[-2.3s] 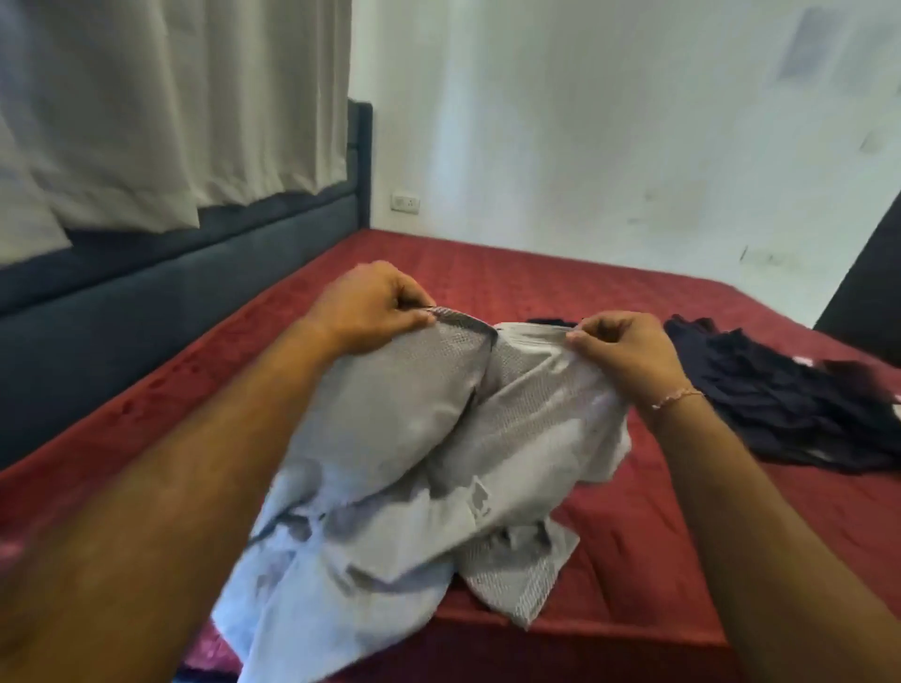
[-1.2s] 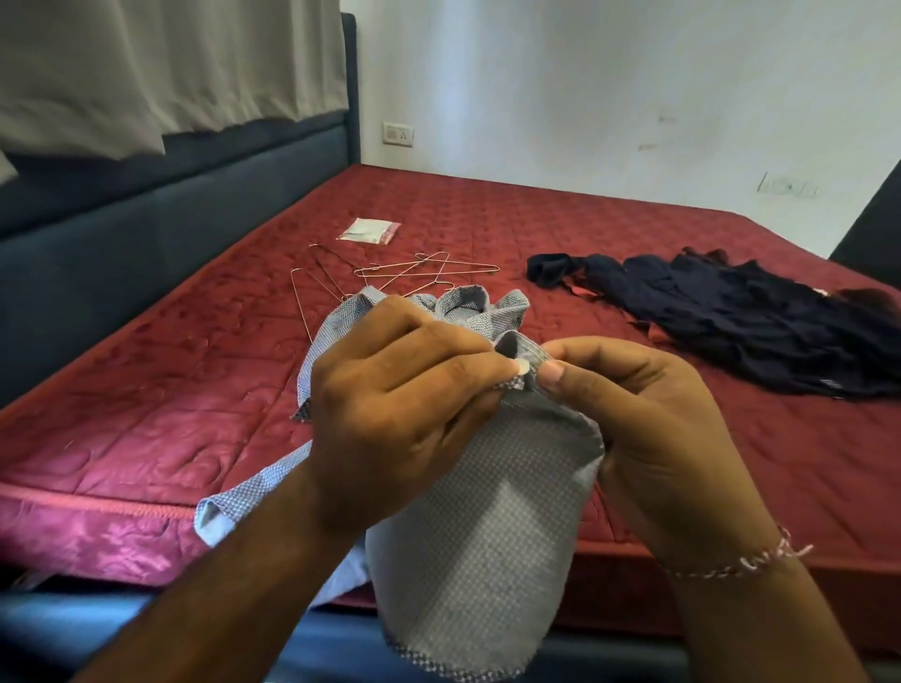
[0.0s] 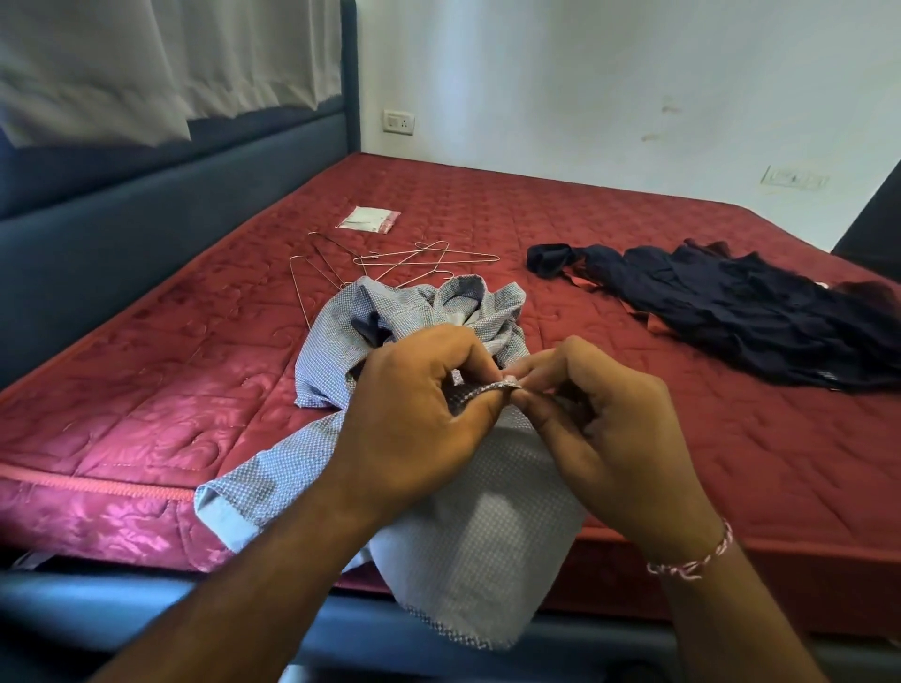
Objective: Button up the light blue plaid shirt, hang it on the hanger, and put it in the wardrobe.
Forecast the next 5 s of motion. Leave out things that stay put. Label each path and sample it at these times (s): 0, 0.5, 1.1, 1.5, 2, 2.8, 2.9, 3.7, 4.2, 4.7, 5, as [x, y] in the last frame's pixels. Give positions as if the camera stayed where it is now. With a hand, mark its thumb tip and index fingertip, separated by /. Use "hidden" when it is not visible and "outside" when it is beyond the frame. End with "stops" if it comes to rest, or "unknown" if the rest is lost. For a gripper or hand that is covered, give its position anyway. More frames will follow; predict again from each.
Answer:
light blue plaid shirt: [458, 486] [437, 439] [509, 453] [509, 467] [464, 472] [418, 429] [412, 429] [462, 485] [490, 479] [561, 198] [617, 89]
left hand: [508, 392]/[491, 388] [373, 333]/[387, 312] [498, 326]/[497, 321] [519, 348]/[516, 345] [509, 401]/[514, 365] [447, 494]/[448, 483] [445, 524]/[454, 502] [474, 365]/[445, 341] [486, 372]/[497, 356] outside outside
right hand: [515, 399]/[530, 398] [565, 392]/[575, 396] [599, 349]/[572, 345] [555, 372]/[553, 348] [531, 394]/[532, 386] [502, 411]/[498, 402] [474, 401]/[477, 370] [527, 349]/[538, 360] [567, 359]/[560, 354] [751, 39]/[763, 24] outside

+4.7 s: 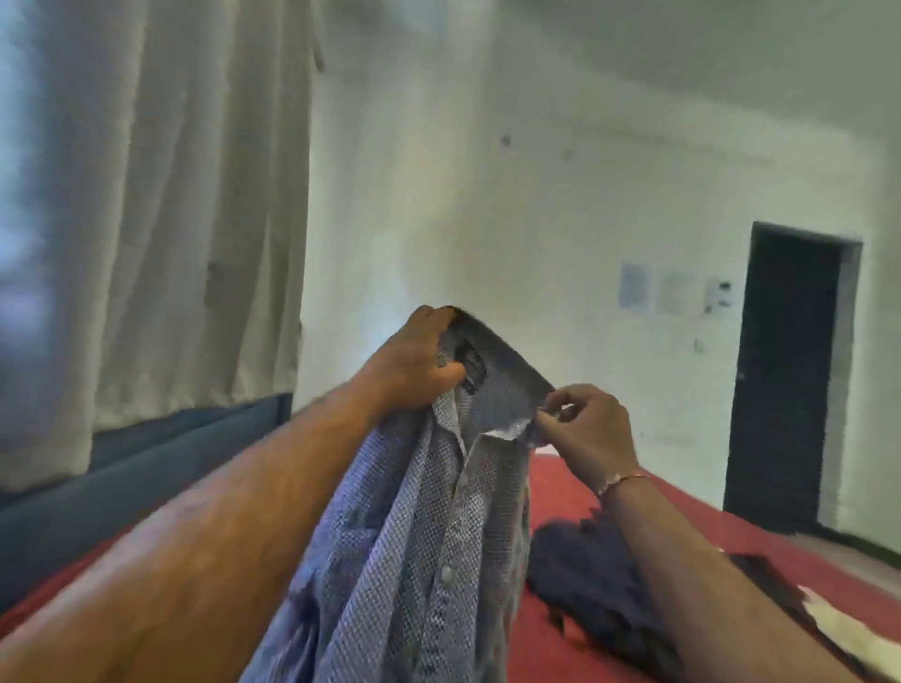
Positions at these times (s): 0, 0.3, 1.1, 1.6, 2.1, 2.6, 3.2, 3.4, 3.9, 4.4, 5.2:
light blue plaid shirt: [422, 542] [450, 461] outside outside outside outside outside outside outside outside outside
thin wire hanger: outside outside outside outside [320, 662] outside outside outside outside [487, 676] outside
left hand: [456, 368]/[456, 321] [468, 308]/[488, 272] outside outside outside/[305, 675] outside outside outside outside outside [369, 656]/[363, 637]
right hand: [540, 421]/[542, 416] [550, 336]/[585, 331] outside outside outside outside outside [500, 636]/[497, 637] [469, 644]/[482, 649] [545, 637]/[538, 672] [440, 668]/outside

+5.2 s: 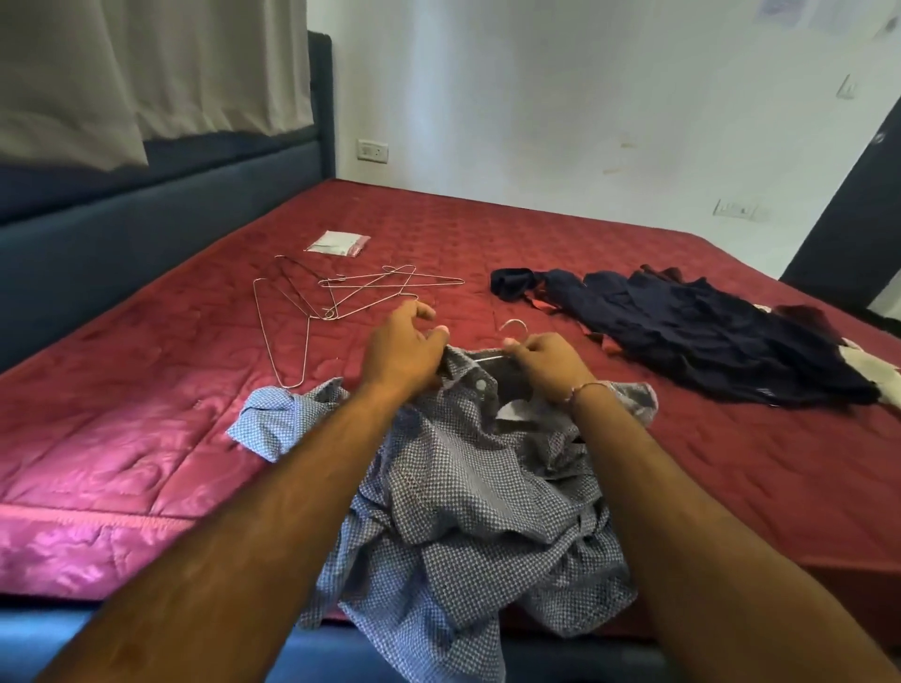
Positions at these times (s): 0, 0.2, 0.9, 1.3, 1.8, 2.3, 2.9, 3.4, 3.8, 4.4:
thin wire hanger: [501, 352] [477, 395] [468, 391] stops
left hand: [441, 327]/[436, 314] [437, 405]/[432, 384] [462, 408]/[454, 407] [452, 418]/[441, 421] [448, 414]/[447, 427] [443, 421]/[443, 430] [444, 417]/[446, 426] [441, 417]/[445, 431] [445, 413]/[450, 392] [450, 426]/[453, 428]
right hand: [500, 345]/[513, 368] [505, 402]/[528, 376] [516, 395]/[514, 407] [471, 414]/[474, 423] [461, 422]/[465, 421] [451, 432]/[453, 431] [451, 424]/[453, 417] [446, 419]/[447, 410] [449, 418]/[450, 415] [456, 426]/[460, 429]

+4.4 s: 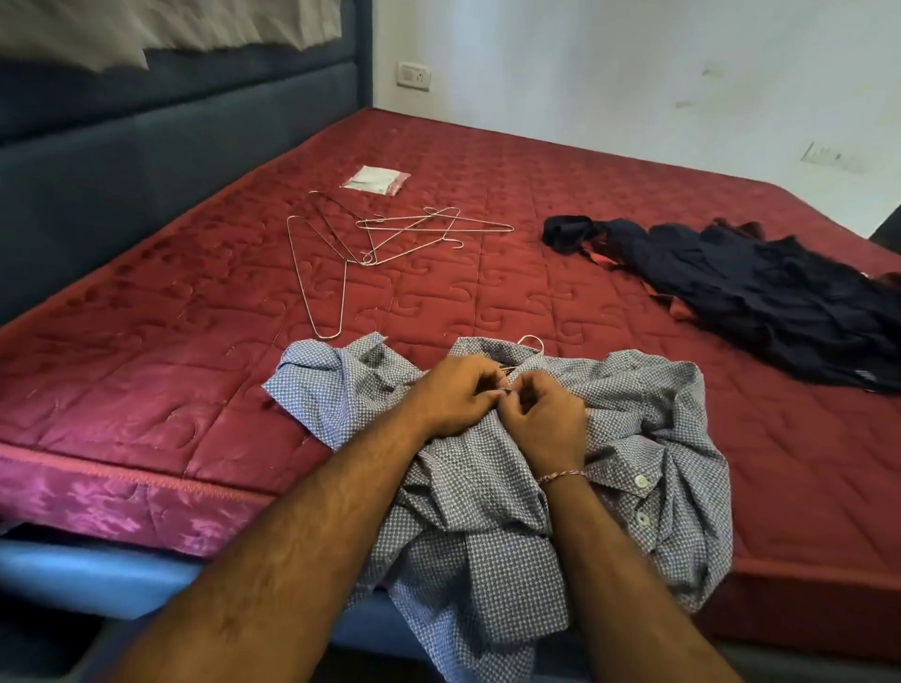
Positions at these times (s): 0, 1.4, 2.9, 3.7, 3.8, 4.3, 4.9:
left hand: [501, 393]/[504, 395] [492, 373]/[488, 367] unknown
right hand: [508, 393]/[513, 396] [549, 370]/[549, 362] unknown

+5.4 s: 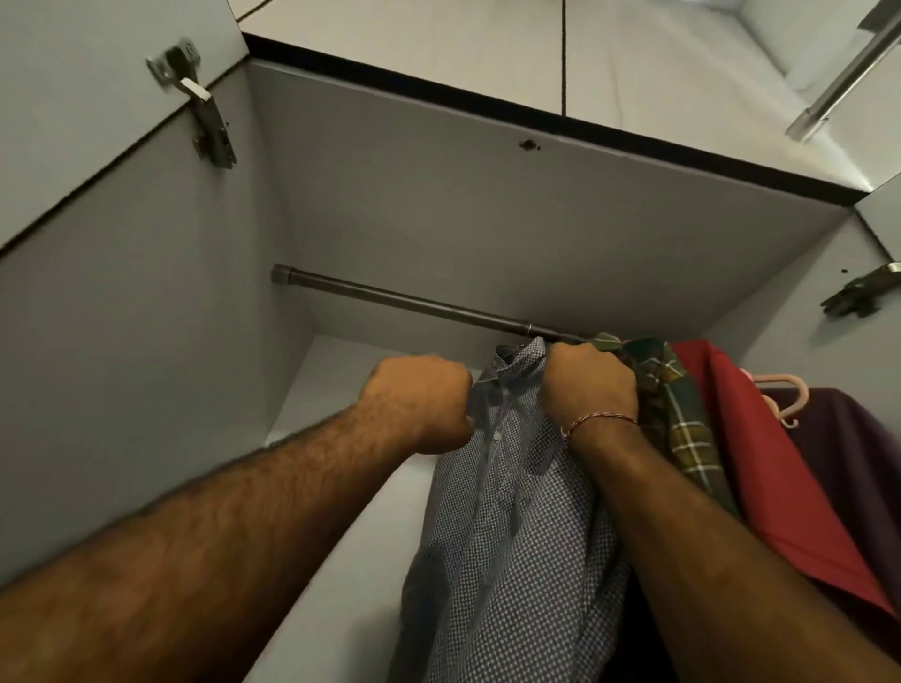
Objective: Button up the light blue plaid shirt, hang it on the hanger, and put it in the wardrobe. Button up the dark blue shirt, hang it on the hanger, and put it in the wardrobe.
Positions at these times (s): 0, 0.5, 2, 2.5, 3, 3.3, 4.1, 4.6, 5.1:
left hand: [472, 409]/[449, 410] [498, 423]/[477, 422] unknown

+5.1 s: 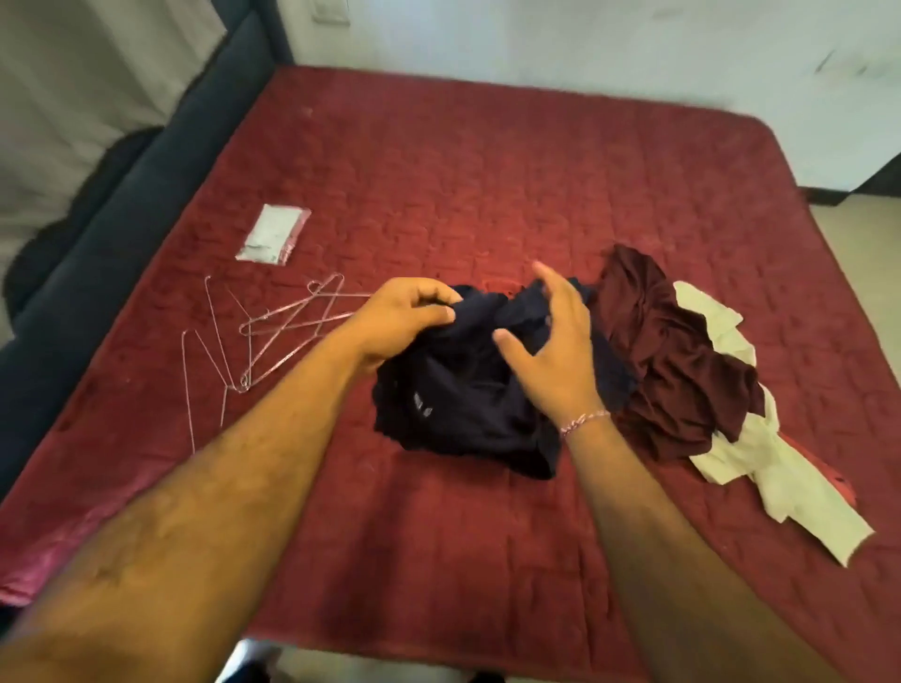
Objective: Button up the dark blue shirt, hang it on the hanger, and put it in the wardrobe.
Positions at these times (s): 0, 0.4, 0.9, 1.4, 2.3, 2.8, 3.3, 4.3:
dark blue shirt: [472, 383] [386, 340] [254, 65] outside [185, 269] [121, 373] [308, 429] [342, 448]
left hand: [454, 323]/[464, 312] [222, 232]/[226, 203] outside unknown
right hand: [500, 334]/[533, 274] [217, 107]/[216, 103] unknown

